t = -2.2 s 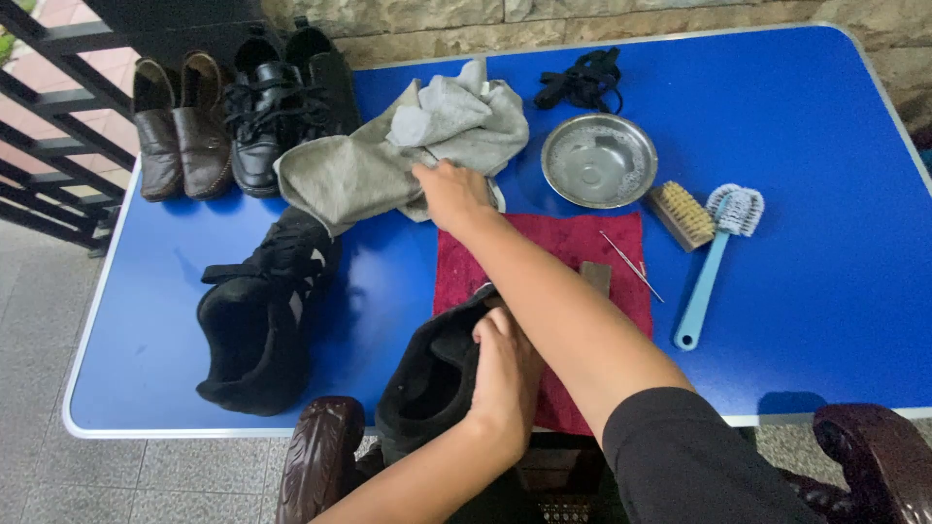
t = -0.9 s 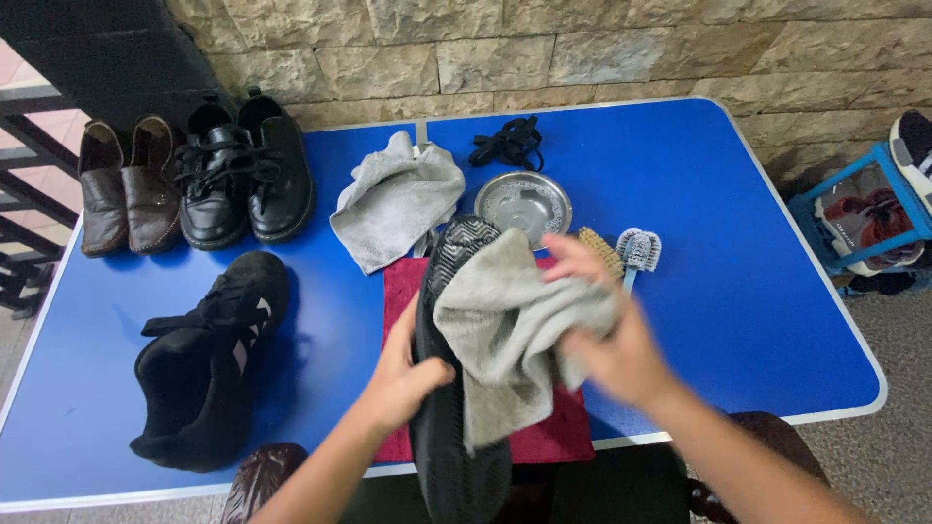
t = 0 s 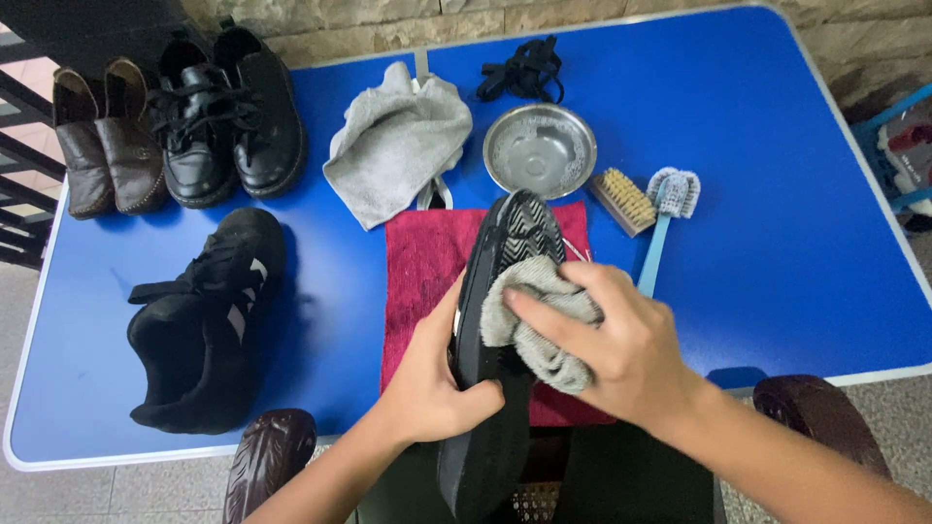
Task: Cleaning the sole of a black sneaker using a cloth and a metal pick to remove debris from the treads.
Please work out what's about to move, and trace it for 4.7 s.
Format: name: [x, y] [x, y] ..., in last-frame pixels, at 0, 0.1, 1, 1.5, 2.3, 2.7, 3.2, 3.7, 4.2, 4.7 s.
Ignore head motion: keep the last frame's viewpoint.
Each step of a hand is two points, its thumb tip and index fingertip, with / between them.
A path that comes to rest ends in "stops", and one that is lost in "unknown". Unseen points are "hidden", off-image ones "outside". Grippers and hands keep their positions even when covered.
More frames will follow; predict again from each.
black sneaker with herringbone sole: [495, 357] [495, 352] [478, 351] [468, 356] [477, 351] [482, 354] [470, 337] [462, 335] [463, 324] [460, 318]
beige-grey wiping cloth: [542, 317] [557, 311] [539, 314] [533, 320] [564, 298] [549, 309] [551, 313] [547, 310] [531, 331] [537, 317]
left hand: [495, 375]/[506, 261] [490, 379]/[494, 262] [483, 360]/[490, 248] [476, 359]/[489, 253] [463, 344]/[472, 281] [483, 370]/[498, 269] [454, 352]/[459, 299] [444, 354]/[456, 293] [445, 341]/[450, 286] [445, 344]/[448, 282]
right hand: [534, 336]/[512, 297] [534, 331]/[535, 282] [534, 334]/[504, 299] [543, 344]/[502, 303] [554, 324]/[544, 287] [539, 324]/[510, 289] [560, 357]/[526, 284] [541, 332]/[511, 290] [533, 340]/[490, 306] [540, 315]/[497, 300]

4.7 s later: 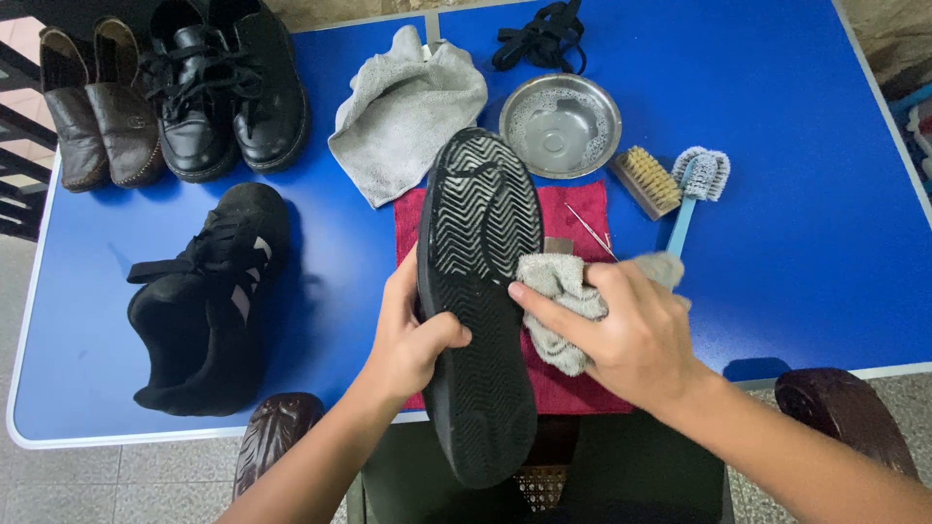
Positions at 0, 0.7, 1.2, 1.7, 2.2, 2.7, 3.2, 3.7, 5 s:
black sneaker with herringbone sole: [481, 306] [502, 320] [529, 316] [541, 323] [528, 337] [528, 346] [510, 344] [523, 354] [483, 388]
beige-grey wiping cloth: [562, 306] [624, 252] [626, 305] [650, 320] [690, 276] [657, 320] [647, 295] [683, 335] [595, 288]
left hand: [465, 333]/[468, 267] [472, 367]/[494, 295] [502, 375]/[546, 269] [499, 390]/[538, 334] [464, 394]/[531, 304] [488, 393]/[552, 296] [478, 388]/[537, 289] [443, 403]/[526, 303] [471, 385]/[526, 337]
right hand: [565, 303]/[520, 287] [600, 259]/[609, 225] [595, 284]/[619, 255] [616, 282]/[609, 214] [707, 203]/[688, 159] [617, 276]/[608, 269] [612, 262]/[601, 205] [655, 276]/[629, 259] [566, 313]/[545, 268]

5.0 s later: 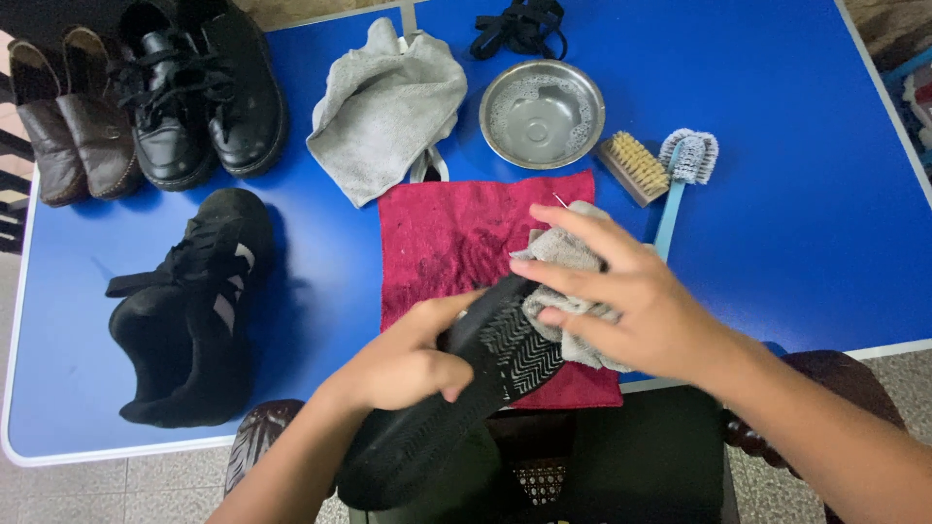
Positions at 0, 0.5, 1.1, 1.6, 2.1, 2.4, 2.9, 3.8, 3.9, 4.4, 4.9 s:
black sneaker with herringbone sole: [463, 390] [475, 381] [462, 341] [505, 336] [454, 292] [491, 354] [503, 348] [414, 282] [416, 307] [440, 289] [435, 270]
beige-grey wiping cloth: [571, 284] [612, 315] [576, 292] [617, 297] [550, 423] [671, 267] [613, 304] [622, 314] [609, 343] [591, 362] [591, 362]
thin metal pick: [561, 201] [561, 201] [561, 201] [561, 201] [561, 201] [561, 201] [561, 201] [561, 201] [561, 201] [574, 223] [619, 251]
left hand: [451, 388]/[506, 336] [454, 396]/[520, 342] [498, 407]/[507, 282] [494, 420]/[525, 283] [389, 367]/[372, 321] [406, 374]/[457, 311] [448, 379]/[486, 282] [377, 301]/[377, 263] [379, 266]/[396, 264] [410, 321]/[416, 264] [398, 343]/[403, 271]
right hand: [544, 311]/[518, 266] [580, 265]/[557, 248] [552, 298]/[555, 281] [604, 222]/[598, 214] [512, 378]/[510, 368] [725, 237]/[752, 198] [593, 273]/[591, 248] [597, 281]/[565, 268] [588, 234]/[574, 258] [594, 245]/[605, 238] [632, 234]/[600, 224]

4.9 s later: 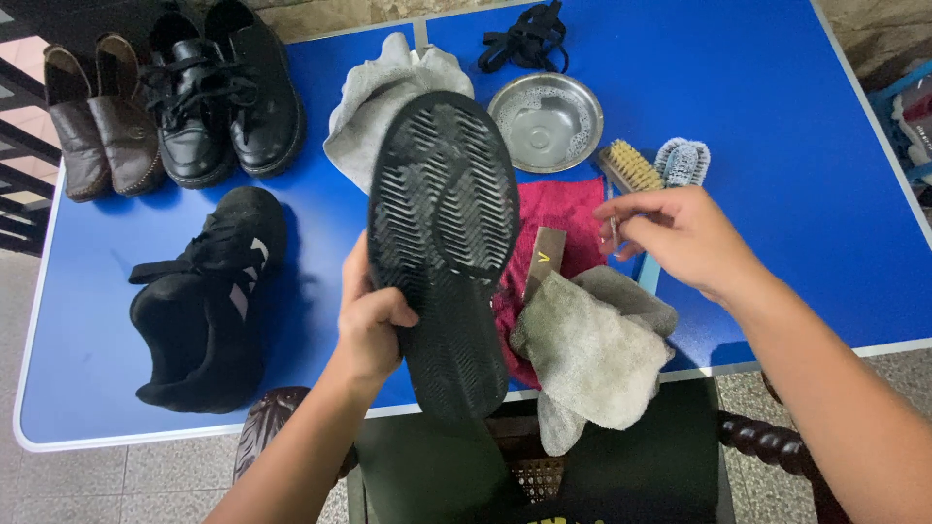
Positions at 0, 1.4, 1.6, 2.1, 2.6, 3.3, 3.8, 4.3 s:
black sneaker with herringbone sole: [444, 255] [482, 263] [494, 266] [496, 266] [489, 267] [495, 269] [511, 272] [496, 268]
thin metal pick: [613, 227] hidden hidden hidden hidden hidden [574, 63] [592, 85]
left hand: [408, 321]/[415, 255] [435, 328]/[461, 251] [445, 326]/[469, 263] [447, 327]/[471, 267] [444, 332]/[465, 273] [446, 333]/[467, 271] [455, 333]/[484, 274] [445, 332]/[466, 274]
right hand: [628, 226]/[599, 217] [561, 216]/[567, 205] [600, 185]/[599, 168] [599, 183]/[602, 172] [533, 248]/[541, 233] [610, 185]/[598, 179] [634, 159]/[625, 161] [660, 165]/[642, 155]

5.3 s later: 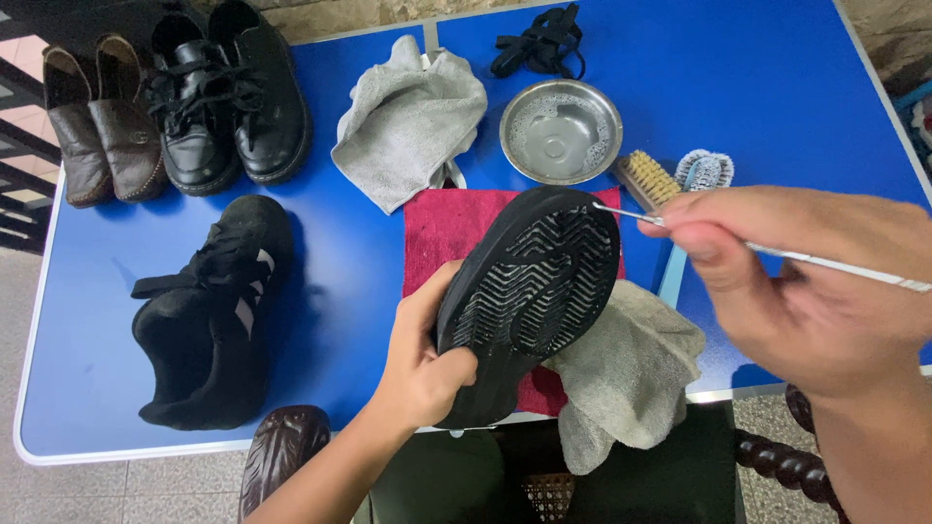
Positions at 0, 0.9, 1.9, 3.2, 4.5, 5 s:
thin metal pick: [765, 249] [767, 216] [747, 251] [699, 254] [733, 219] [736, 233]
left hand: [468, 369]/[490, 304] [478, 373]/[505, 311] [475, 374]/[502, 306] [471, 370]/[493, 306] [454, 368]/[480, 288] [465, 378]/[491, 310]
right hand: [680, 232]/[662, 206] [672, 213]/[665, 206] [662, 243]/[648, 225] [635, 234]/[624, 229] [656, 212]/[652, 200] [654, 215]/[648, 215]

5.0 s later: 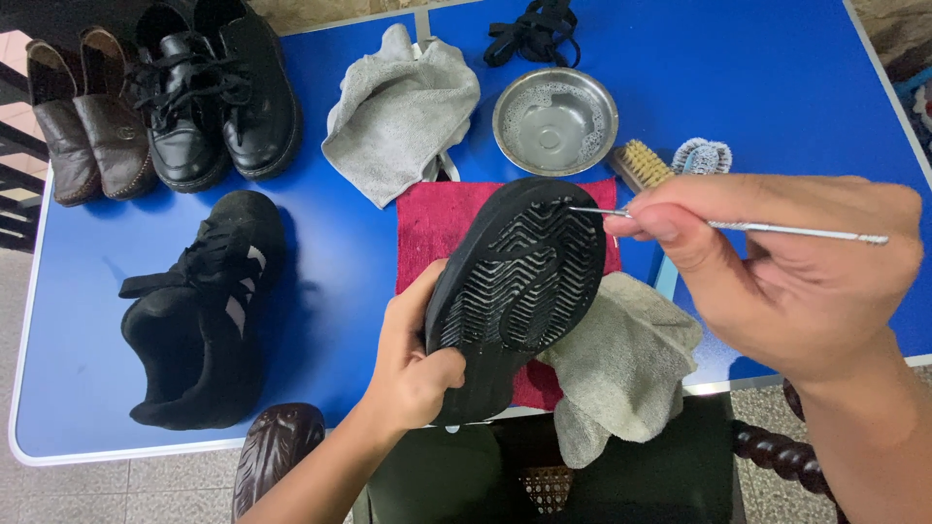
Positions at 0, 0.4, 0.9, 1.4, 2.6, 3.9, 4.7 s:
thin metal pick: [728, 224] [740, 253] [720, 224] [731, 224] [665, 259] [670, 271] [632, 244]
left hand: [455, 376]/[480, 306] [442, 362]/[471, 274] [447, 366]/[473, 285] [451, 369]/[477, 309] [462, 370]/[481, 298] [464, 367]/[486, 309] [469, 357]/[490, 283]
right hand: [643, 206]/[637, 206] [663, 237]/[644, 212] [642, 217]/[628, 202] [647, 212]/[628, 207] [616, 231]/[595, 225] [612, 253]/[592, 248] [586, 235]/[560, 234]

